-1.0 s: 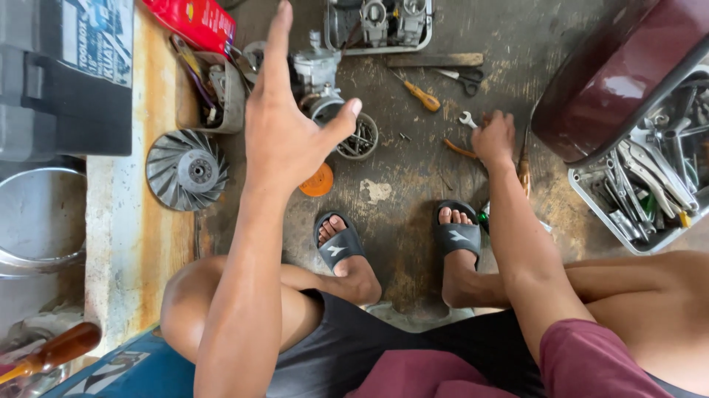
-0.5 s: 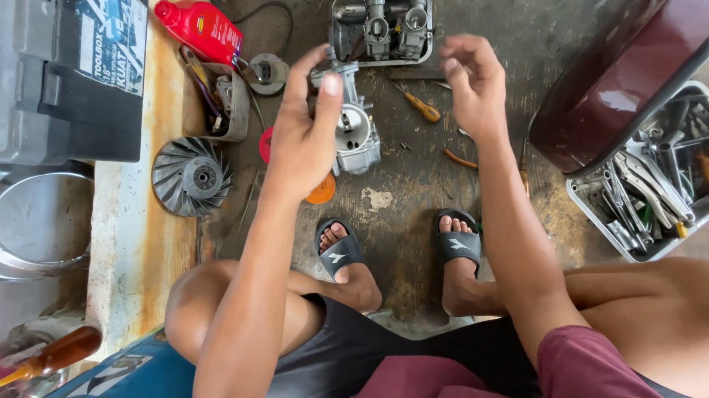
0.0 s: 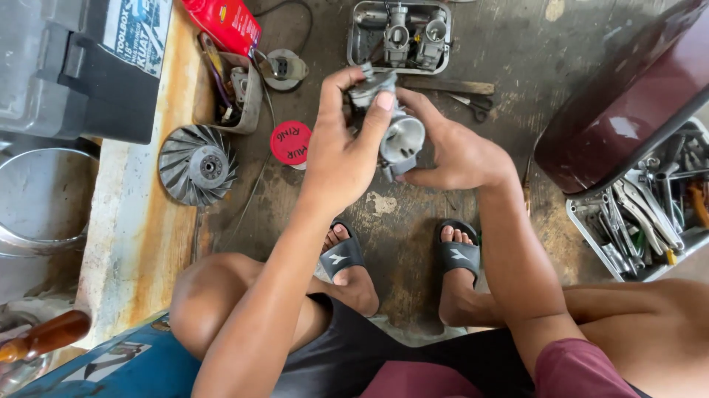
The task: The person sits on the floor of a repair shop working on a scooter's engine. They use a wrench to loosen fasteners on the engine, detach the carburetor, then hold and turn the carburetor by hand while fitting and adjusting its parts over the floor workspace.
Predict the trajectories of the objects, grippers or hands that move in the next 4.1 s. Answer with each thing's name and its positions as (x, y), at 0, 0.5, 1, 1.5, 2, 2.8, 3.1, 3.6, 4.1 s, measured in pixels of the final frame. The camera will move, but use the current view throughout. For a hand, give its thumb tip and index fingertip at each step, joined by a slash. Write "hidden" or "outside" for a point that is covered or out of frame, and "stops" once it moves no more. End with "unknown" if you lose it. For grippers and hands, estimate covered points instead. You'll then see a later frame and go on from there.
silver carburetor with wide round intake: (388, 125) (359, 112) (348, 123) (351, 107) (353, 107) (352, 109) (353, 111) (351, 109) (367, 96)
left hand: (385, 106)/(363, 77) (338, 87)/(331, 67) (333, 99)/(323, 75) (323, 81)/(314, 69) (326, 80)/(320, 67) (329, 83)/(319, 68) (331, 84)/(322, 66) (332, 81)/(318, 63) (329, 93)/(304, 72)
right hand: (412, 182)/(397, 90) (380, 169)/(390, 99) (340, 170)/(351, 130) (351, 151)/(353, 104) (354, 152)/(367, 104) (345, 149)/(354, 110) (344, 154)/(352, 113) (345, 152)/(359, 110) (370, 134)/(396, 87)

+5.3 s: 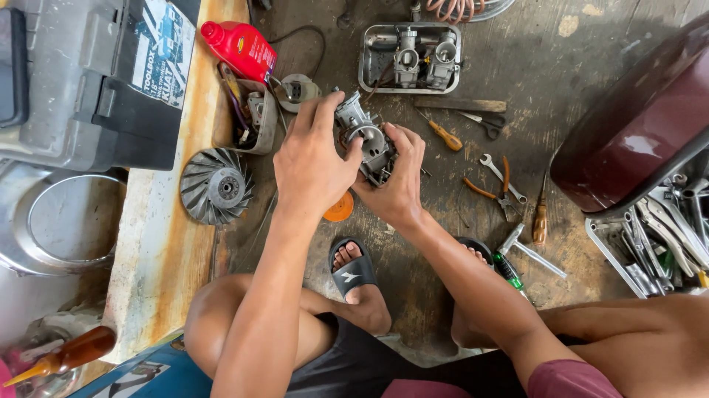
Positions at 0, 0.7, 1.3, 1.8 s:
left hand: (355, 147)/(339, 99) (359, 146)/(336, 94) (353, 141)/(319, 98) (351, 131)/(324, 93)

